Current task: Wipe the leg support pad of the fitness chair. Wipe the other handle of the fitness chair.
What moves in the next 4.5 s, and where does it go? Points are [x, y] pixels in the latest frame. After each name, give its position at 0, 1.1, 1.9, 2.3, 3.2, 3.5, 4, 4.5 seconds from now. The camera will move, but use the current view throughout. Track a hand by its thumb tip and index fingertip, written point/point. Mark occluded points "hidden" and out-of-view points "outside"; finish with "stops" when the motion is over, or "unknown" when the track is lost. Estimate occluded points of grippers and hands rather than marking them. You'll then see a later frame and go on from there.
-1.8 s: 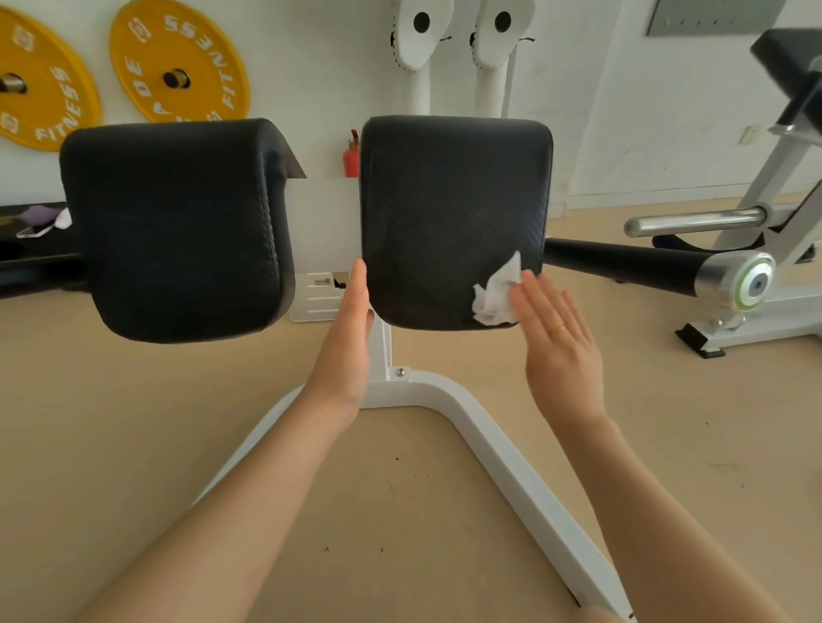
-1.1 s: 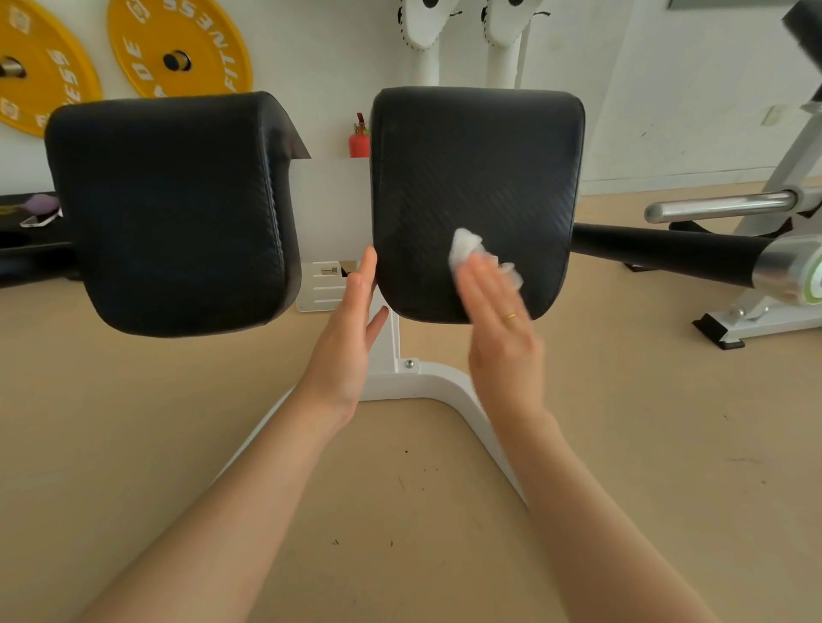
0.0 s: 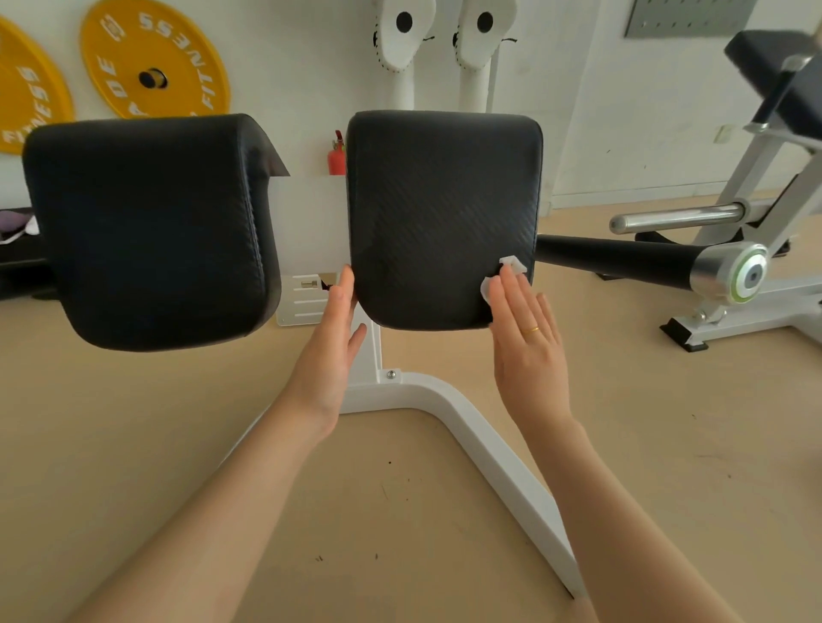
white wet wipe: [503, 276] [495, 197] [512, 346] [687, 258] [584, 218] [560, 226] [710, 268] [575, 268]
left hand: [347, 282]/[355, 257] [334, 273]/[353, 258] [518, 358]/[501, 326] [646, 225]/[595, 285] [640, 228]/[577, 221] [637, 244]/[570, 228] [557, 220]/[570, 257] [521, 265]/[547, 300]
right hand: [506, 325]/[501, 274] [506, 240]/[512, 175] [524, 310]/[514, 315] [734, 211]/[757, 229] [609, 190]/[593, 191] [605, 239]/[568, 236] [782, 228]/[695, 241] [575, 259]/[540, 271]

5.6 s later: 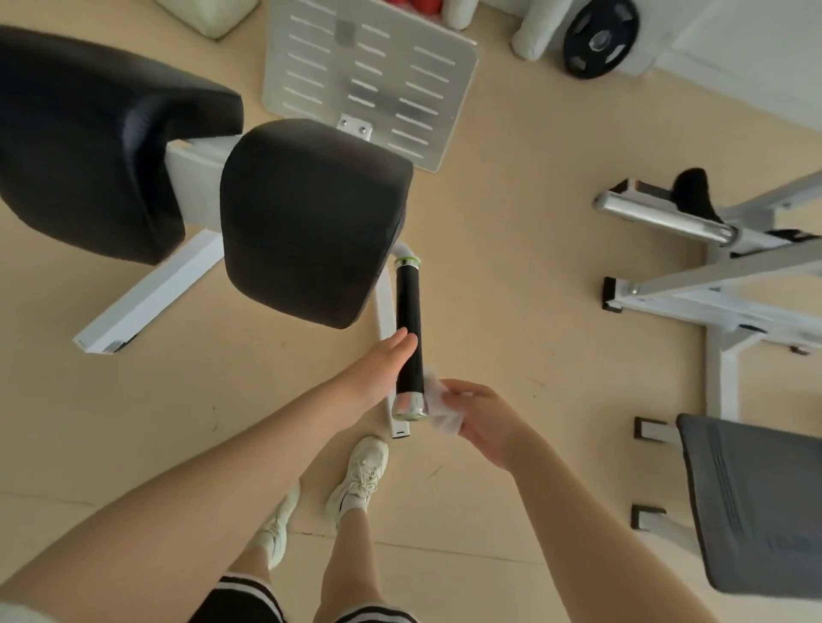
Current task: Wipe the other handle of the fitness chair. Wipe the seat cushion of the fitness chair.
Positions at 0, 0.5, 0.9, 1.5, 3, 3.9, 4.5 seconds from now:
white wet wipe: [442, 405] [549, 547] outside outside outside outside outside
left hand: [415, 331]/[430, 333] [584, 548]/[596, 471] outside outside outside outside outside
right hand: [433, 401]/[421, 393] [533, 550]/[531, 519] outside/[804, 584] outside outside outside outside

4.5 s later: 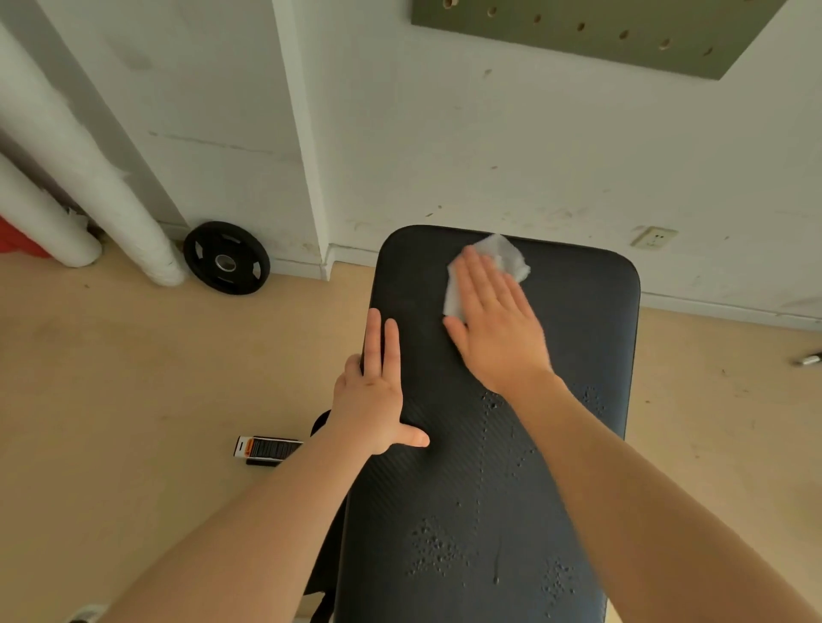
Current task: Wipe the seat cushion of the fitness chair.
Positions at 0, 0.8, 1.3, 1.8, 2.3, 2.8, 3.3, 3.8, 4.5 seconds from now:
white wet wipe: [488, 267] [533, 274] [552, 278] [471, 260] [440, 256] [436, 250] [479, 256] [543, 269] [553, 279]
left hand: [434, 429]/[389, 318] [435, 429]/[383, 319] [438, 429]/[385, 319] [435, 431]/[385, 316] [440, 385]/[356, 338] [443, 386]/[360, 330] [442, 388]/[368, 331] stops
right hand: [446, 310]/[463, 252] [475, 288]/[512, 253] [517, 280]/[548, 251] [419, 300]/[436, 245] [394, 300]/[398, 246] [386, 287]/[395, 231] [425, 291]/[444, 238] [485, 284]/[511, 240] [499, 302]/[520, 272]

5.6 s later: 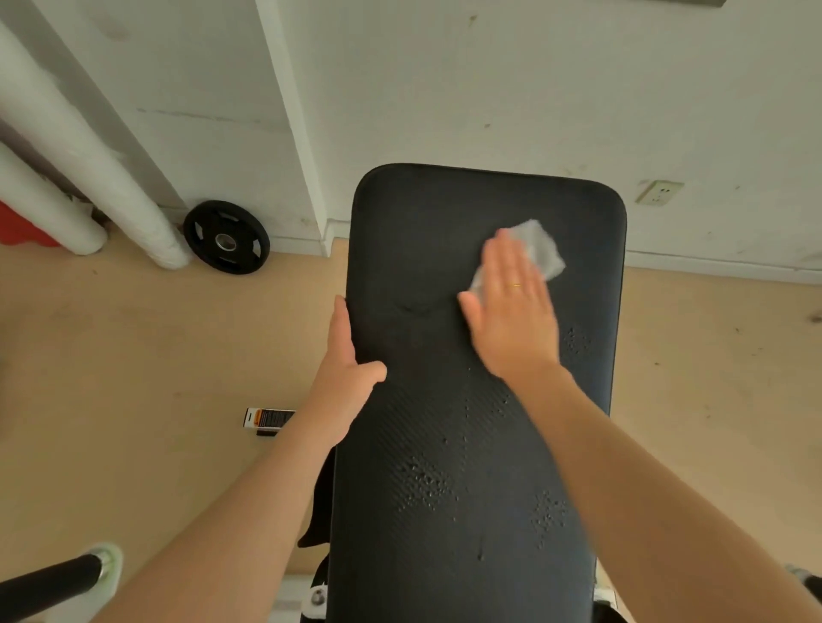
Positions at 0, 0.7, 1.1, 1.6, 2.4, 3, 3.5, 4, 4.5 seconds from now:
white wet wipe: [524, 256] [521, 229] [386, 325] [427, 300] [496, 290] [489, 334] [492, 382] [527, 360] [586, 312]
left hand: [384, 364]/[347, 290] [340, 308]/[352, 297] [341, 311]/[354, 296] [363, 314]/[336, 290] [420, 372]/[350, 313] [457, 388]/[355, 316] [451, 392]/[354, 314] stops
right hand: [462, 287]/[493, 237] [461, 263]/[490, 214] [365, 399]/[355, 341] [400, 370]/[401, 314] [460, 345]/[465, 295] [449, 397]/[466, 343] [466, 453]/[467, 383] [494, 417]/[502, 356] [544, 354]/[565, 298]

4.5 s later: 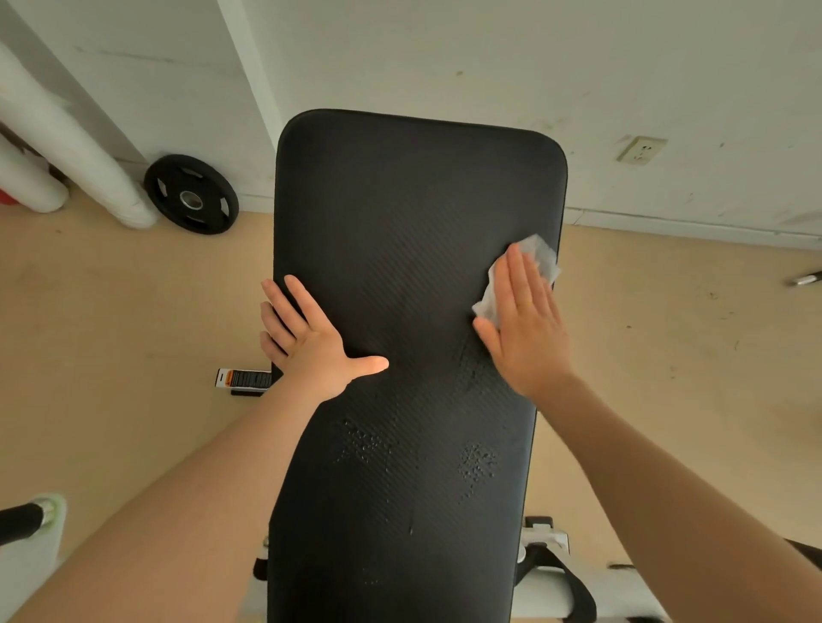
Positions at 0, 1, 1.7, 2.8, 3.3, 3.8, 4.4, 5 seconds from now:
white wet wipe: [520, 272] [480, 414] [454, 445] [510, 306] [446, 365] [431, 361] [480, 384] [499, 356]
left hand: [386, 354]/[287, 272] [386, 354]/[289, 271] [467, 442]/[465, 431] [380, 397]/[319, 306] [377, 393]/[293, 312] stops
right hand: [476, 314]/[502, 257] [441, 468]/[459, 405] [483, 417]/[458, 409] [537, 311]/[518, 293] [447, 438]/[430, 382] [428, 418]/[428, 368] [456, 444]/[473, 380] [450, 406]/[480, 350]

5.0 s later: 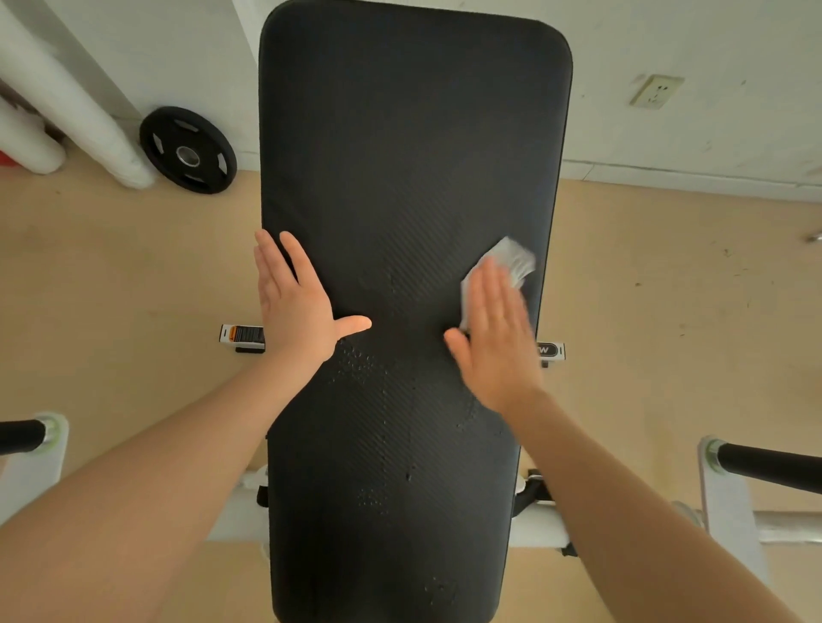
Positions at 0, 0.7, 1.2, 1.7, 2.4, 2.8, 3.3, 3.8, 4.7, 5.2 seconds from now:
white wet wipe: [498, 272] [360, 264] [377, 190] [283, 229] [313, 223] [332, 387] [358, 375] [373, 331] [418, 330] [440, 341]
left hand: [371, 310]/[281, 226] [272, 284]/[269, 231] [223, 272]/[262, 263] [199, 276]/[257, 272] [224, 292]/[267, 277] [285, 367]/[274, 290] [345, 402]/[283, 306] [343, 404]/[281, 309] [343, 401]/[325, 307] [343, 399]/[326, 306]
right hand: [447, 325]/[479, 269] [324, 319]/[345, 253] [337, 240]/[362, 178] [280, 296]/[266, 230] [302, 289]/[300, 222] [345, 444]/[319, 390] [354, 434]/[346, 374] [361, 400]/[360, 335] [399, 384]/[411, 321] [411, 392]/[434, 334]

